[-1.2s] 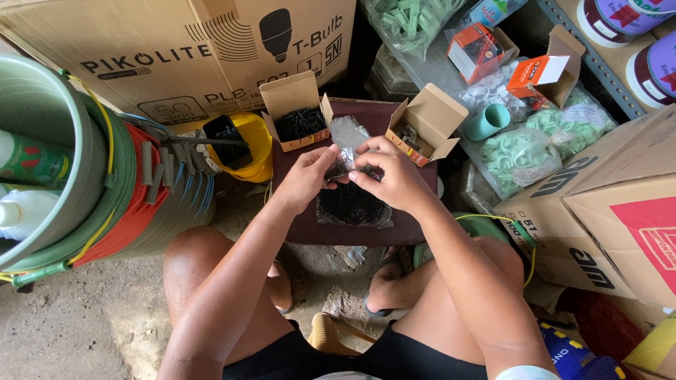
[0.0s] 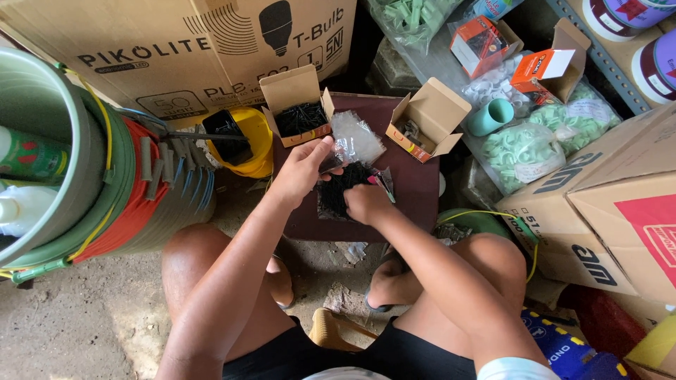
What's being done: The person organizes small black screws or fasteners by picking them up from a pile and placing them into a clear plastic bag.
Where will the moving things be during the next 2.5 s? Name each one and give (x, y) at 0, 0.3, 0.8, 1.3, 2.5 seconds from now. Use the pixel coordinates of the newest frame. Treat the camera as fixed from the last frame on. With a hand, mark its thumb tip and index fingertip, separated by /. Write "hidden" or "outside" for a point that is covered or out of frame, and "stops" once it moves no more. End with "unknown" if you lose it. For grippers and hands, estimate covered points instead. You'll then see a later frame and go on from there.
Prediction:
right hand: (349, 210)/(353, 208) (347, 206)/(348, 198) (359, 159)/(356, 140) (363, 155)/(365, 147) (357, 159)/(356, 154)

